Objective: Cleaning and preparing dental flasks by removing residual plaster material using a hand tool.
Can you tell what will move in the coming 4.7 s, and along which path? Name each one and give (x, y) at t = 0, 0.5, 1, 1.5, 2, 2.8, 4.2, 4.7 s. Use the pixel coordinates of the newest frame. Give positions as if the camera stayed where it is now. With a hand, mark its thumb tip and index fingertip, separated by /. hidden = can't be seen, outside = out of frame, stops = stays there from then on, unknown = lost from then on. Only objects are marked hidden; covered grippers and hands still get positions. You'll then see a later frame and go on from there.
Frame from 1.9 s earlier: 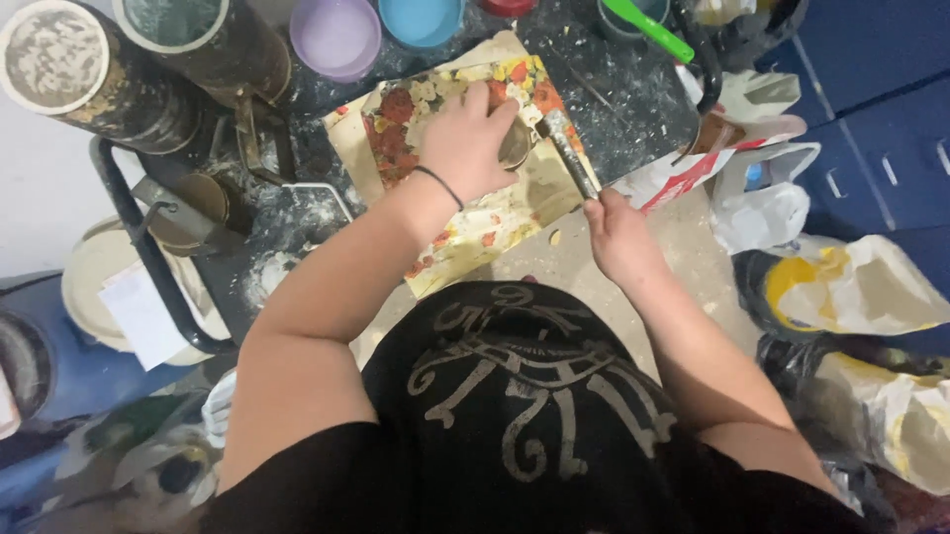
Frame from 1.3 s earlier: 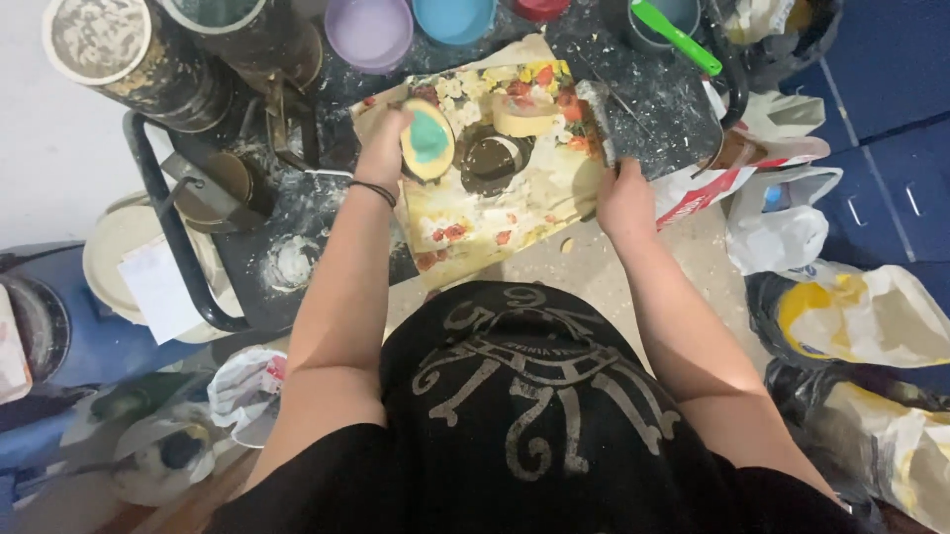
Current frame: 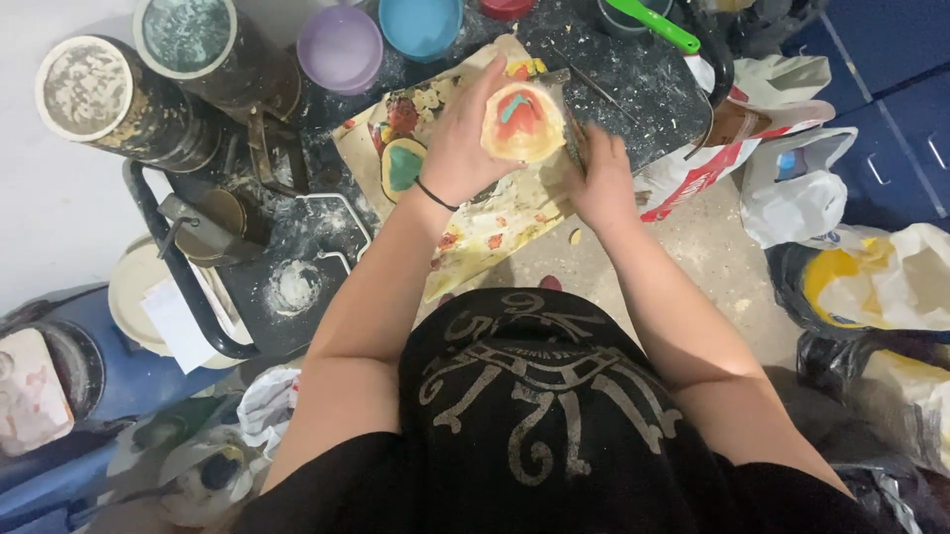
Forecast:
yellow plaster mold with red center: (522, 123) (508, 158) (531, 191) (616, 173) (684, 134) (832, 96) (540, 121) (461, 87)
clear plastic film: (522, 119) (518, 164) (574, 191) (660, 169) hidden hidden hidden hidden
left hand: (537, 159)/(504, 59) (492, 154)/(498, 114) (548, 183)/(545, 150) (621, 142)/(609, 130) (720, 126)/(696, 94) (859, 114)/(835, 68) (516, 105)/(511, 101) (478, 127)/(454, 89)
right hand: (569, 173)/(584, 128) (536, 194)/(529, 182) (613, 188)/(597, 194) (702, 156)/(692, 167) (711, 105)/(698, 121) (827, 86)/(814, 108) (726, 104)/(718, 97) (566, 168)/(580, 146)

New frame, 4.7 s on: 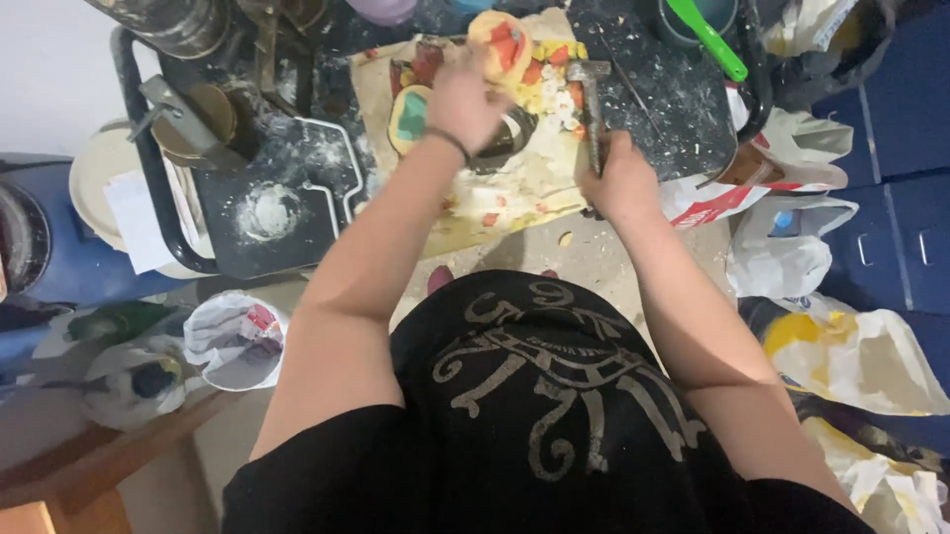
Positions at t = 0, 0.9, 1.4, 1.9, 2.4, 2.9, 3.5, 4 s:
metal hammer: (592, 122) (576, 155) (548, 165) (561, 127) (557, 148) (510, 169) (496, 163) (468, 162)
yellow plaster mold with green center: (411, 117) (432, 104) hidden hidden hidden hidden (374, 105) (388, 121)
brass flask base: (411, 122) (430, 107) (434, 114) (471, 114) (482, 119) (478, 132) (426, 132) (426, 132)
left hand: (506, 96)/(492, 48) (456, 127)/(403, 79) (398, 84)/(424, 74) (433, 94)/(460, 84) (439, 92)/(467, 79) (434, 108)/(455, 95) (341, 88)/(361, 72) (341, 85)/(356, 64)
right hand: (584, 163)/(604, 145) (566, 216)/(585, 200) (566, 214)/(558, 208) (567, 196)/(547, 219) (573, 201)/(555, 220) (530, 206)/(527, 235) (510, 205)/(512, 236) (488, 206)/(491, 232)

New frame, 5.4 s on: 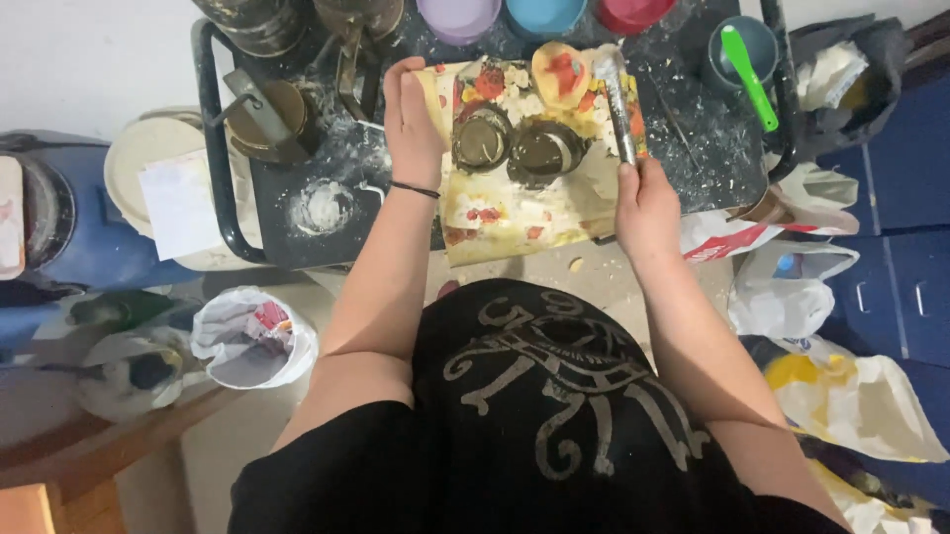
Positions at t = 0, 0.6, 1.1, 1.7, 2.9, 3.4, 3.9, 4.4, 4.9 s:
metal hammer: (619, 111) (606, 139) stops
yellow plaster mold with green center: (430, 104) (652, 219) (823, 201) hidden hidden hidden hidden hidden hidden
brass flask base: (481, 141) (481, 141) (481, 141) (485, 135) (909, 174) (805, 173) (546, 219) (498, 182) (492, 187)
brass flask ring: (545, 150) (545, 150) (545, 150) (545, 150) (545, 150) (545, 150) (553, 148) (564, 128) (492, 180)
left hand: (407, 77)/(428, 68) (672, 238)/(690, 178) (635, 185)/(632, 163) (496, 179)/(475, 110) (695, 267)/(723, 239) (686, 251)/(720, 217) (563, 252)/(555, 168) (535, 212)/(497, 132) (497, 212)/(497, 142)
right hand: (628, 166)/(625, 178) (665, 193)/(642, 174) (892, 210)/(844, 202) (819, 187)/(798, 197) (930, 179)/(949, 174) (822, 169)/(841, 147) (583, 181)/(583, 152) (570, 163)/(572, 165) (536, 190)/(551, 125)

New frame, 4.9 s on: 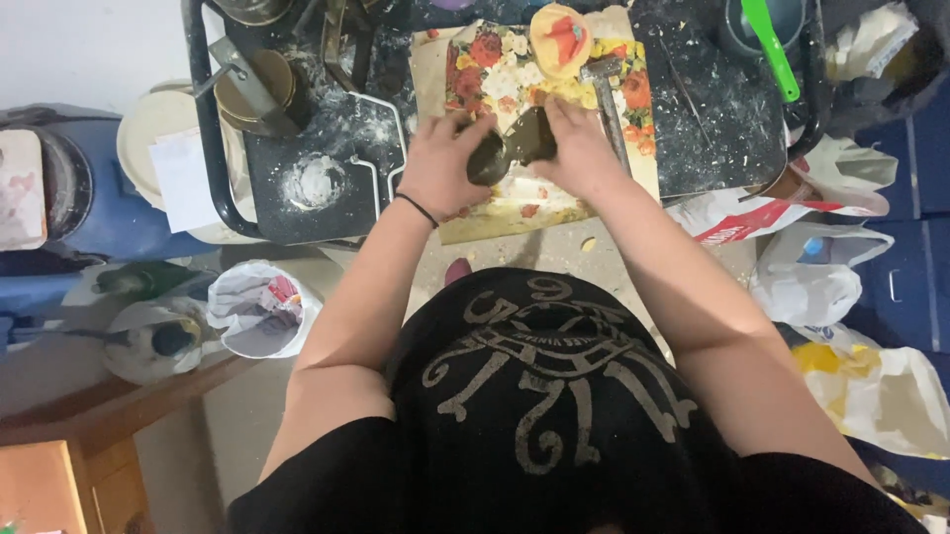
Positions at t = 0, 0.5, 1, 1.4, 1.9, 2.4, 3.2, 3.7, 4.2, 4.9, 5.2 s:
brass flask base: (487, 162) (485, 161) (481, 156) (484, 157) (485, 158) (458, 161) hidden hidden (413, 158) stops
brass flask ring: (487, 154) (486, 153) (480, 151) (484, 151) (485, 152) (458, 157) (466, 157) (439, 155) (411, 153) stops
flat brass flask lid: (533, 135) (548, 128) (567, 144) (568, 149) (559, 148) (457, 151) (465, 152) (447, 146) (411, 148) stops
metal flask clamp: (347, 44) (347, 44) (347, 44) (347, 44) (347, 44) (347, 44) (347, 44) (347, 44) (342, 40) (344, 34) (356, 65)
left hand: (489, 189)/(489, 114) (484, 196)/(494, 120) (486, 186)/(479, 115) (488, 186)/(482, 116) (489, 191)/(481, 114) (479, 185)/(462, 116) (494, 171)/(457, 118) (495, 169)/(456, 120) (337, 87)/(323, 61) (323, 27)/(338, 21) (325, 55)/(344, 75)
right hand: (529, 165)/(547, 95) (541, 151)/(542, 113) (580, 149)/(585, 142) (582, 156)/(589, 149) (571, 151)/(577, 145) (482, 160)/(482, 154) (494, 169)/(482, 118) (445, 105)/(436, 90) (396, 76)/(388, 78) (344, 41)/(351, 35) (373, 79)/(361, 54)

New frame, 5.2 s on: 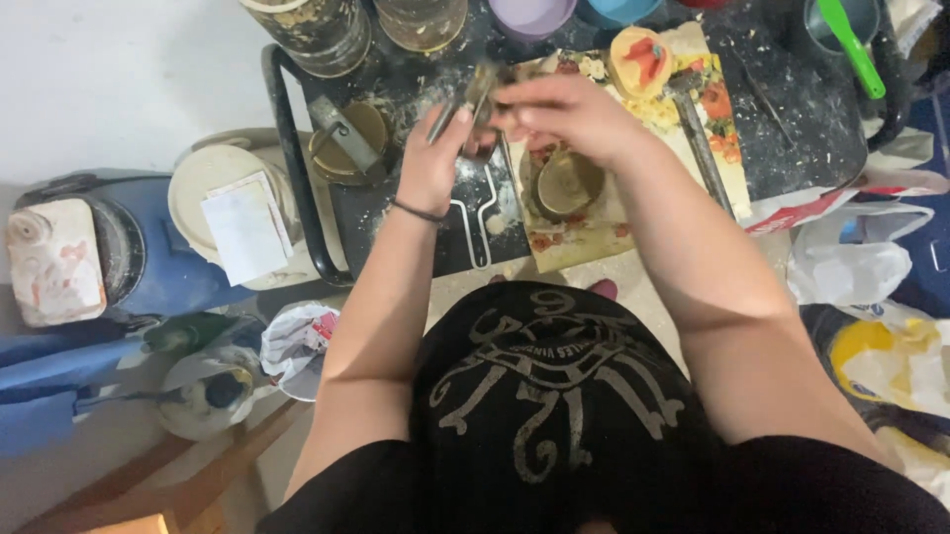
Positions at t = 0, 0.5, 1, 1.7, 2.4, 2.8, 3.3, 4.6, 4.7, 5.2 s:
brass flask base: (566, 191) (575, 195) (619, 212) (616, 215) (609, 220) (606, 220) (604, 221) (596, 215) (591, 211) (449, 80)
brass flask ring: (567, 187) (578, 191) (620, 208) (617, 212) (609, 217) (606, 218) (603, 219) (595, 213) (590, 209) (449, 77)
flat brass flask lid: (568, 181) (581, 187) (623, 204) (619, 209) (611, 216) (608, 216) (605, 217) (596, 212) (591, 208) (448, 74)
metal flask clamp: (475, 111) (473, 168) (597, 193) (602, 203) (597, 211) (594, 214) (591, 217) (588, 203) (580, 201) (452, 58)
left hand: (465, 108)/(470, 124) (512, 196)/(475, 159) (632, 220)/(592, 172) (624, 253)/(620, 171) (612, 254)/(614, 185) (615, 252)/(610, 201) (603, 250)/(595, 197) (607, 251)/(591, 166) (607, 256)/(570, 161) (497, 249)/(497, 224)
right hand: (510, 126)/(488, 102) (580, 231)/(580, 150) (619, 247)/(623, 173) (622, 255)/(618, 178) (592, 208)/(590, 199) (588, 252)/(593, 243) (592, 204)/(577, 182) (594, 209)/(631, 209) (575, 198)/(612, 193) (458, 57)/(477, 77)

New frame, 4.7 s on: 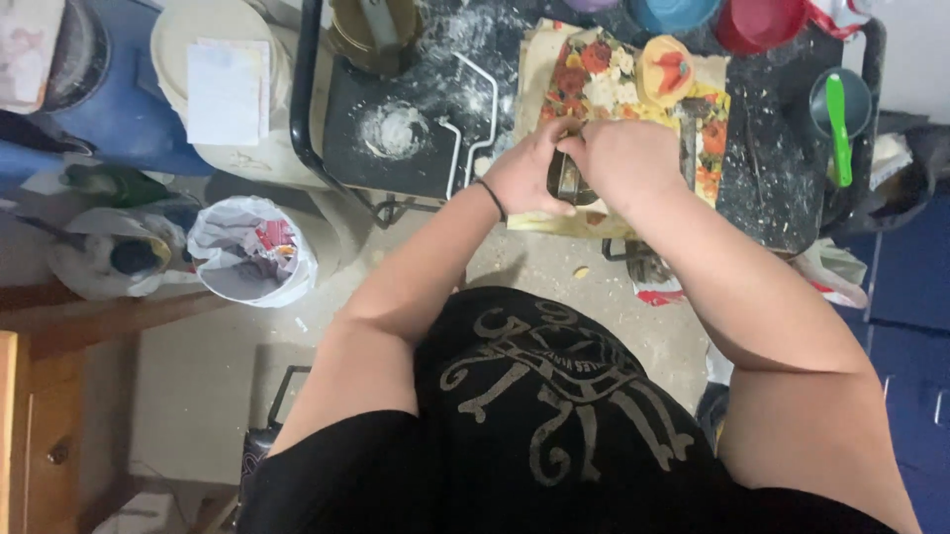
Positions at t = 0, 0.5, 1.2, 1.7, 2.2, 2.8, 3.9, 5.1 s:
metal hammer: (689, 154) (689, 154) (703, 130) (700, 151) (700, 177) stops
yellow plaster mold with red center: (665, 71) (665, 71) (665, 71) (665, 71) (675, 87) (656, 91) (640, 145) (644, 143)
brass flask base: (573, 179) (492, 5) (484, 10) stops
brass flask ring: (573, 177) (493, 1) (486, 7) stops
flat brass flask lid: (574, 175) outside (486, 1) stops
metal flask clamp: (567, 166) outside outside stops
thin metal knife: (754, 163) (754, 163) (754, 163) (754, 163) (744, 150) (732, 199) (639, 185) (642, 177)
left hand: (573, 222)/(574, 119) (474, 186)/(483, 161) (487, 148)/(494, 150) (591, 138)/(606, 110) (662, 110)/(702, 58) (665, 131)/(660, 53) (667, 130)/(672, 130) (661, 130)/(669, 128)
right hand: (567, 145)/(600, 158) outside/(520, 4) (690, 161)/(688, 151) (692, 205)/(714, 178) (758, 171)/(767, 140) (743, 221)/(747, 210) (651, 193)/(651, 206) (643, 169)/(642, 207)

